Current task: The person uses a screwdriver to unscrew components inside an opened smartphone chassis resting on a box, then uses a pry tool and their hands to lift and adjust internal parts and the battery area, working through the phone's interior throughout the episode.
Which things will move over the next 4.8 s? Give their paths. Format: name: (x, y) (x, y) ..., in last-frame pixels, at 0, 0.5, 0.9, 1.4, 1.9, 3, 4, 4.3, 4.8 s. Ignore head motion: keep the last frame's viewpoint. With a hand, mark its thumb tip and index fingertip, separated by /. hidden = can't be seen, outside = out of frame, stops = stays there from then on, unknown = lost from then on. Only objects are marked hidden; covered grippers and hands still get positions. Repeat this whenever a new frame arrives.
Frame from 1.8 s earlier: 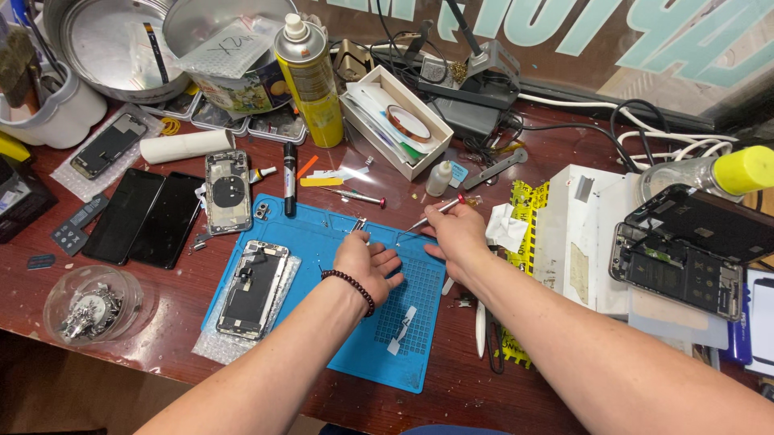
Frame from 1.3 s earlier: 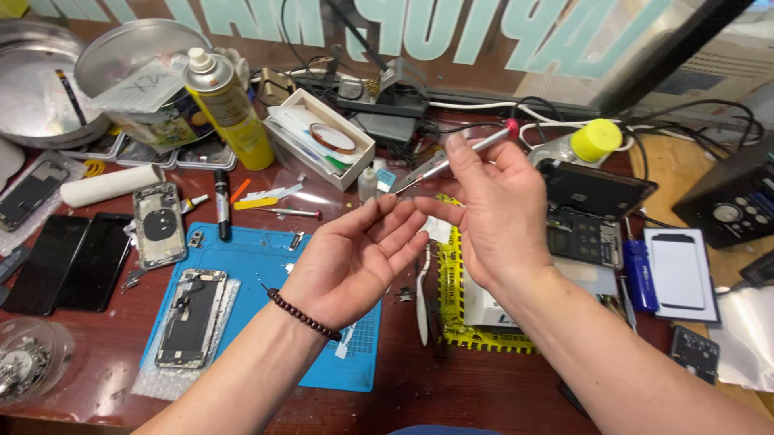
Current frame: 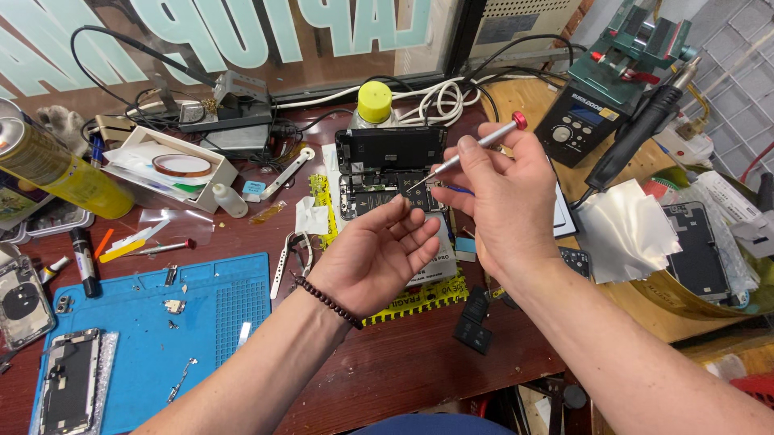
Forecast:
silver screwdriver with red cap: (469, 151) (446, 136) (432, 137) (427, 141) (422, 146) (401, 143) (406, 143) (401, 143) (399, 142)
left hand: (398, 199)/(404, 208) (381, 189)/(394, 199) (374, 186)/(389, 196) (373, 193)/(386, 202) (374, 199)/(381, 207) (347, 202)/(367, 202) (356, 197)/(369, 203) (358, 198)/(370, 205) (362, 201)/(373, 208)
right hand: (470, 141)/(479, 130) (429, 140)/(487, 83) (417, 142)/(473, 81) (413, 146)/(461, 85) (406, 149)/(451, 91) (384, 143)/(431, 87) (389, 146)/(434, 85) (387, 150)/(430, 80) (378, 159)/(423, 81)

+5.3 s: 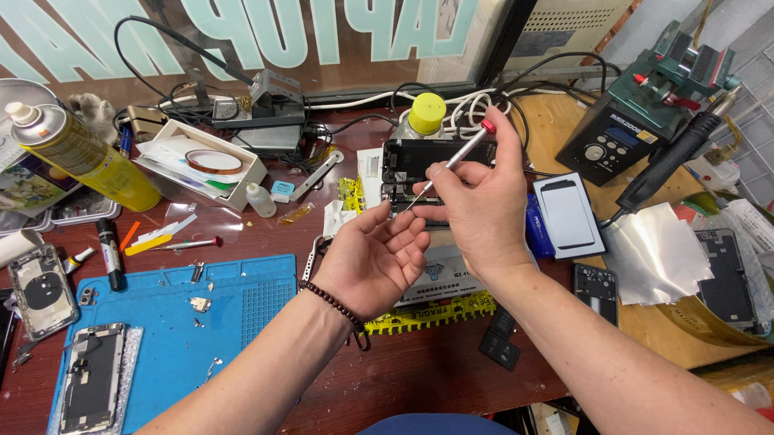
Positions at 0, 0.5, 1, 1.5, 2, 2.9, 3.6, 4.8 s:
silver screwdriver with red cap: (452, 162) (450, 162) (449, 156) (440, 153) (439, 137) (437, 158) (431, 159) (408, 157)
opened smartphone with raised screen: (417, 187) (417, 187) (417, 187) (417, 187) (417, 187) (430, 195) (428, 195) (436, 195)
left hand: (385, 205)/(408, 217) (393, 215)/(406, 218) (394, 208)/(407, 212) (378, 198)/(400, 209) (363, 197)/(368, 204) (395, 202)/(402, 196) stops
right hand: (433, 168)/(484, 108) (430, 170)/(481, 109) (430, 162)/(480, 100) (424, 158)/(474, 96) (416, 152)/(477, 85) (418, 170)/(475, 121) (414, 171)/(464, 119) (396, 174)/(419, 117)

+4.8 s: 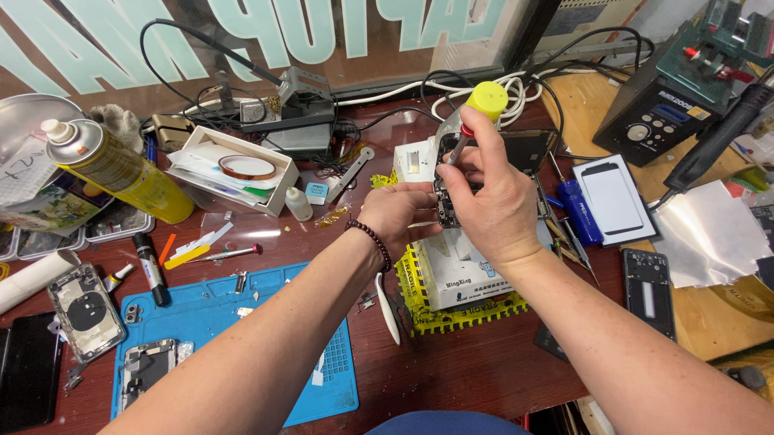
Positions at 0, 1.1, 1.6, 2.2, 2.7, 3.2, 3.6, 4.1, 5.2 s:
silver screwdriver with red cap: (457, 151) (449, 135) (449, 141) hidden hidden hidden hidden hidden (620, 184)
left hand: (435, 197)/(435, 189) (428, 196)/(431, 188) (427, 200)/(429, 187) (425, 199)/(428, 188) (426, 199)/(428, 189) (428, 198)/(430, 189) (426, 196)/(429, 189) (425, 196)/(428, 188) (409, 197)/(418, 193)
right hand: (442, 170)/(470, 108) (430, 144)/(430, 108) (432, 156)/(439, 137) (424, 164)/(414, 146) (429, 156)/(419, 143) (430, 157)/(409, 149) (422, 156)/(415, 145) (429, 154)/(407, 145) (623, 180)/(614, 185)

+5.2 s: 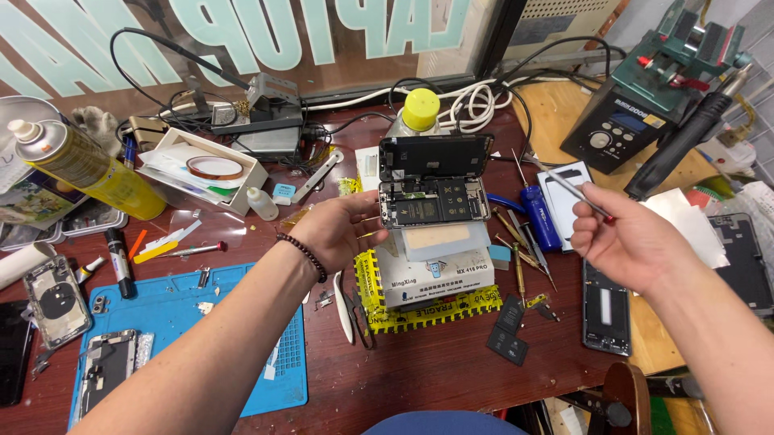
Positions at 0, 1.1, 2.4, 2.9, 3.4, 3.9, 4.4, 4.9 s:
silver screwdriver with red cap: (571, 190) hidden hidden hidden (535, 265) stops
brass screwdriver: (520, 275) (511, 239) (363, 158) (366, 156) (338, 160) (339, 158) (332, 160) (341, 162)
left hand: (374, 199)/(385, 196) (359, 196)/(372, 194) (394, 196)/(406, 193) stops
right hand: (587, 187)/(579, 191) (498, 252)/(505, 250) (401, 162)/(393, 121) (401, 162)/(395, 119) (378, 172)/(349, 137) (376, 167)/(350, 141) (377, 166)/(352, 133) (374, 163)/(357, 132)

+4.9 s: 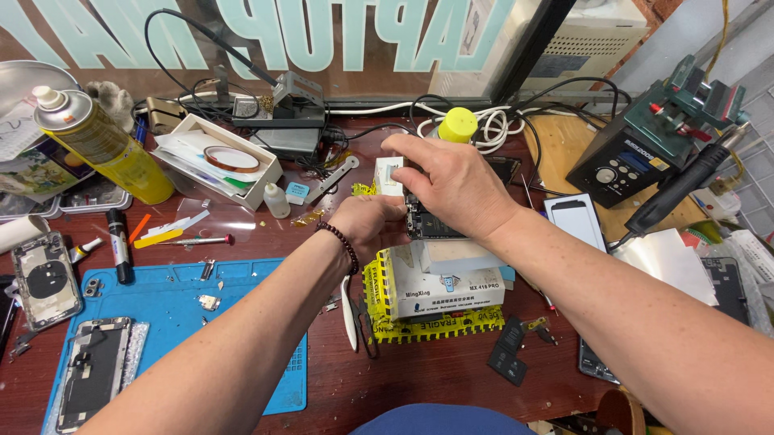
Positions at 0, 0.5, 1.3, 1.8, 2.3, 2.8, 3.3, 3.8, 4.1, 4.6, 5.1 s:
brass screwdriver: (406, 169) (402, 166) (427, 159) (498, 172) (496, 184) (431, 173) (427, 171) (556, 174) (523, 258) (520, 257) (517, 256)
dark brass screwdriver: hidden hidden hidden hidden hidden hidden hidden (514, 252) (514, 252) (505, 241) (534, 205)
opened smartphone with raised screen: (452, 211) (453, 211) (447, 210) (436, 205) (423, 203) (431, 203) (442, 203) (450, 203) (446, 204) (441, 207) (439, 207)
left hand: (405, 205)/(412, 206) (404, 207)/(411, 207) (399, 207)/(405, 206) (376, 197)/(382, 199) (367, 195)/(375, 199) (383, 198)/(389, 201) (392, 199)/(398, 202) (396, 203)/(405, 205) (390, 205)/(402, 205) (383, 208)/(394, 205) (382, 209)/(398, 206)
right hand: (400, 173)/(388, 141) (403, 175)/(388, 143) (420, 164)/(425, 120) (486, 165)/(508, 136) (475, 177)/(496, 141) (420, 168)/(416, 141) (425, 166)/(420, 139) (553, 164)/(569, 122) (510, 258)/(522, 236) (501, 243)/(502, 236) (517, 210)/(521, 203)

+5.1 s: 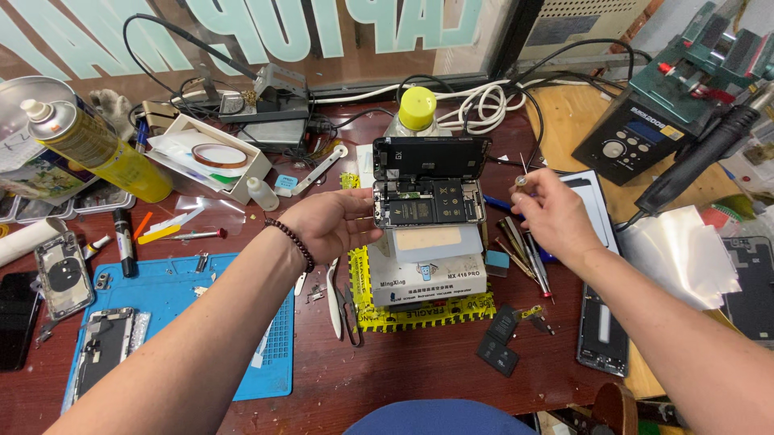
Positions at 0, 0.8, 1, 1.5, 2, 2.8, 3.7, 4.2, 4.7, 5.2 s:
dark brass screwdriver: (522, 187) (376, 150) (373, 154) (372, 152) (372, 154) (353, 161) (358, 161) (370, 167) (370, 167) (361, 162)
opened smartphone with raised screen: (429, 193) (442, 194) stops
left hand: (370, 198)/(387, 194) (394, 198)/(404, 195) stops
right hand: (516, 193)/(522, 185) (400, 155)/(393, 124) (399, 157)/(392, 127) (400, 155)/(390, 127) (402, 154)/(392, 126) (383, 170)/(365, 142) (380, 158)/(374, 131) (398, 157)/(393, 130) (395, 156)/(392, 129) (393, 170)/(381, 144)

